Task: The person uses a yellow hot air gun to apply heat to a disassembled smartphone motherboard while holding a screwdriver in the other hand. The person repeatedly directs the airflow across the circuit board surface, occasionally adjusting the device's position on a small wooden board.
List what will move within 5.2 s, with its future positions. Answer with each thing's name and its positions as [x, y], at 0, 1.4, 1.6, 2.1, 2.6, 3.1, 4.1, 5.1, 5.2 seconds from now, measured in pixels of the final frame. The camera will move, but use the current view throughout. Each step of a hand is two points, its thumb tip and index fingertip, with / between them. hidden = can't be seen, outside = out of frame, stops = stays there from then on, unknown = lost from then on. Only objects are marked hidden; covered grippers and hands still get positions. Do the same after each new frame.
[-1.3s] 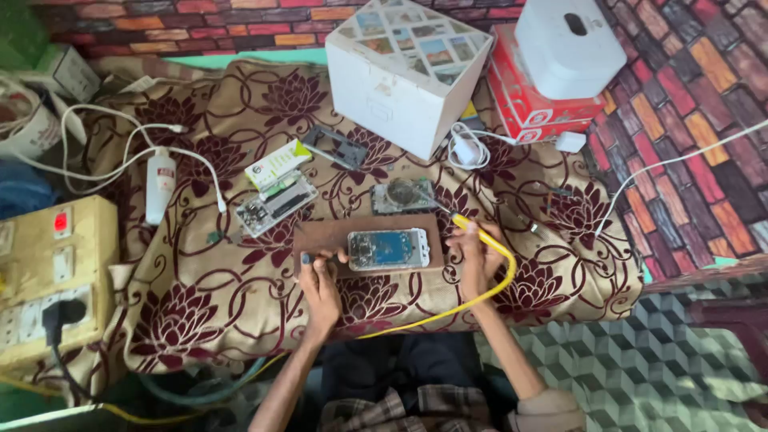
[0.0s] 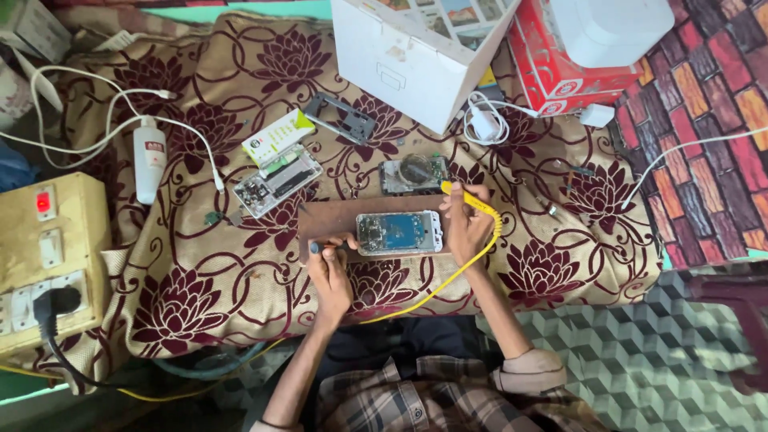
yellow soldering iron: [450, 190] [454, 189] [480, 215] [482, 257] [495, 238] [498, 253] [491, 256] [475, 235] [474, 242]
right hand: [456, 185]/[454, 190] [462, 196]/[461, 190] [501, 223]/[494, 212] [503, 242]/[489, 246] [521, 242]/[502, 233] [521, 244]/[513, 244] [510, 245]/[502, 252] [475, 221]/[485, 246] [473, 221]/[484, 253]

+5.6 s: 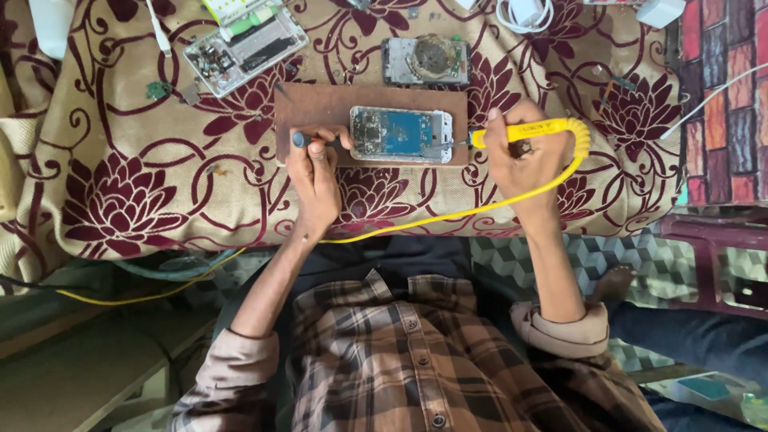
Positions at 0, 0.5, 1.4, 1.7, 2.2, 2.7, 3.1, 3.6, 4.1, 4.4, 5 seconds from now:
yellow soldering iron: [494, 137] [498, 155] [486, 142] [488, 126] [495, 132] [498, 136] [497, 137] [499, 136] [502, 134] [504, 142] [521, 145]
orange screwdriver with gray-blue cap: [311, 140] [312, 139] [308, 140] [306, 139] [308, 140] [309, 139] [315, 142] [330, 146] [350, 114] [319, 133] [316, 139]
left hand: [317, 137]/[328, 140] [317, 137]/[330, 139] [315, 138]/[327, 139] [315, 136]/[327, 137] [313, 138]/[326, 137] [316, 137]/[328, 137] [322, 140]/[332, 141] [335, 145]/[343, 147] [353, 118]/[362, 121] [324, 134]/[335, 134] [322, 136]/[335, 138]
right hand: [490, 114]/[505, 139] [497, 133]/[515, 155] [482, 134]/[491, 142] [489, 123]/[492, 127] [492, 121]/[489, 121] [506, 134]/[501, 134] [499, 126]/[510, 139] [495, 122]/[500, 132] [492, 125]/[501, 134] [494, 135]/[497, 137] [537, 133]/[528, 136]

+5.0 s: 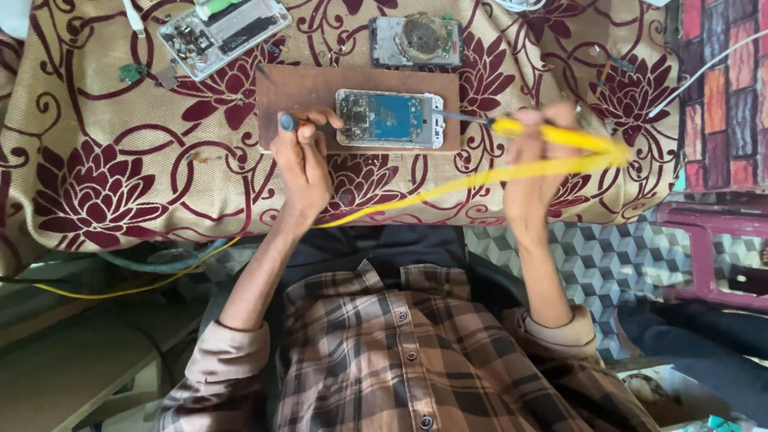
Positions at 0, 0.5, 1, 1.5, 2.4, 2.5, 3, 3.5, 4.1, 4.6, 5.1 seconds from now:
yellow soldering iron: [514, 128] [533, 110] [509, 110] [510, 139] [496, 150] [496, 150] [494, 155] [492, 161] [493, 152] stops
orange screwdriver with gray-blue cap: [300, 124] [297, 121] [297, 120] [308, 124] [311, 125] stops
left hand: [305, 120]/[319, 122] [302, 119]/[316, 120] [310, 118]/[320, 117] [319, 120]/[326, 117] [324, 122]/[326, 121] [325, 122]/[326, 121] [329, 125]/[330, 122] stops
right hand: [531, 115]/[521, 119] [556, 100]/[533, 120] [536, 103]/[510, 118] [542, 141]/[524, 135] [524, 150]/[509, 148] [523, 149]/[509, 147] [519, 154]/[510, 151] [516, 161]/[510, 158] [519, 154]/[510, 151] stops

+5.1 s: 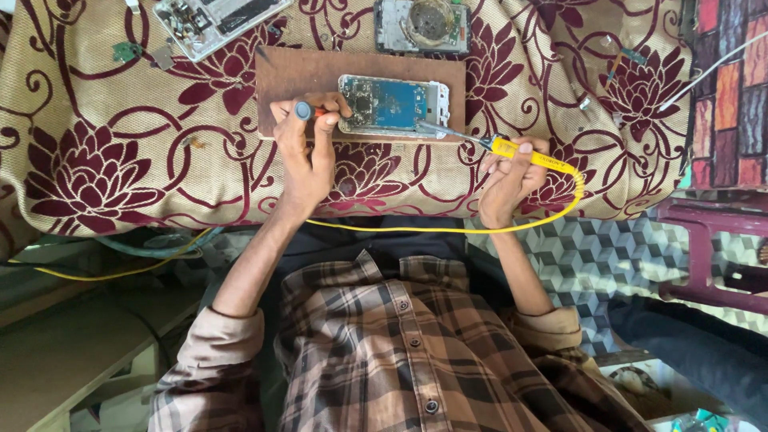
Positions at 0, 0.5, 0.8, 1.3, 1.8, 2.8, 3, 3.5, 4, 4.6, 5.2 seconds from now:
orange screwdriver with gray-blue cap: [317, 112] [317, 111] [317, 111] [314, 111] [330, 89] [190, 177] [200, 118] [283, 97] [291, 97] [297, 106] [294, 104]
left hand: [334, 110]/[337, 107] [332, 110]/[336, 107] [332, 110]/[336, 107] [329, 110]/[335, 105] [343, 104]/[336, 119] [153, 167]/[179, 177] [188, 118]/[214, 125] [282, 95]/[305, 100] [293, 97]/[310, 96] [301, 103]/[320, 104] [301, 102]/[319, 105]

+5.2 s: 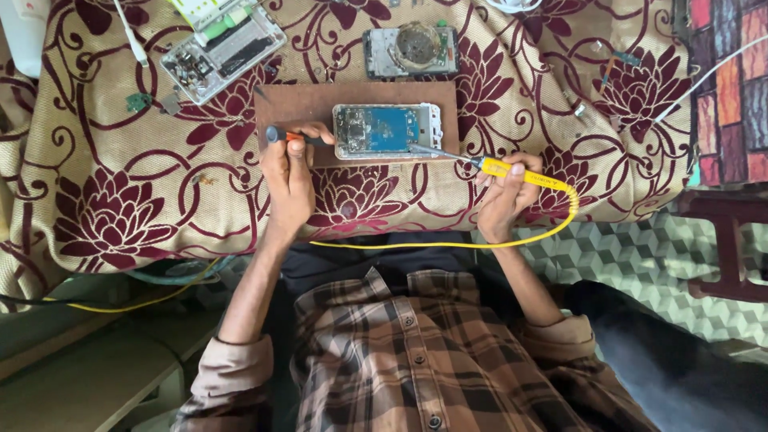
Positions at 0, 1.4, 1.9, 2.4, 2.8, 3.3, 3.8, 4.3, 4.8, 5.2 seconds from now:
yellow soldering iron: [491, 166] [493, 164] [494, 161] [494, 161] [497, 163] [499, 165] [510, 145] [514, 83] [479, 71] [470, 79]
right hand: [522, 165]/[510, 158] [523, 163]/[512, 158] [525, 162]/[511, 157] [526, 161]/[512, 157] [532, 164]/[518, 160] [531, 158]/[521, 159] [535, 134]/[514, 153] [535, 87]/[521, 74] [500, 54]/[463, 84] [489, 58]/[475, 74]

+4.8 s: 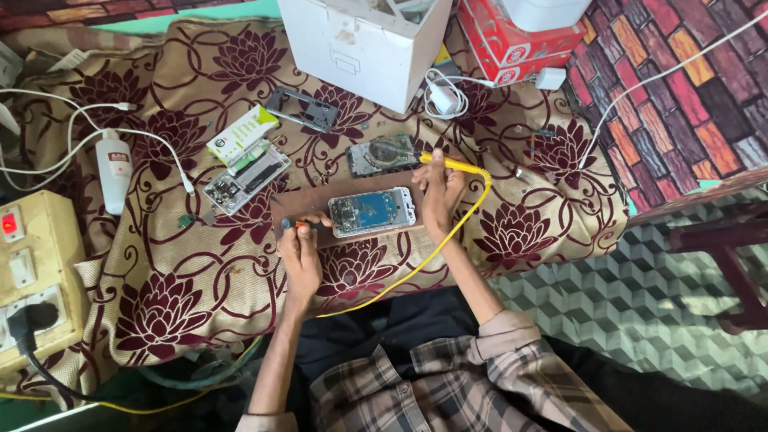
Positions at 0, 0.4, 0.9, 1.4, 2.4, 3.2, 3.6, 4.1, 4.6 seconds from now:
yellow soldering iron: [428, 158] [424, 165] [434, 162] [468, 213] [464, 216] [454, 221] [456, 220] [455, 213] [427, 176]
right hand: [438, 146]/[421, 169] [432, 149]/[427, 161] [446, 146]/[435, 156] [495, 202]/[470, 200] [481, 210]/[469, 205] [471, 210]/[459, 206] [472, 208]/[460, 206] [467, 199]/[462, 205] [423, 174]/[435, 176]

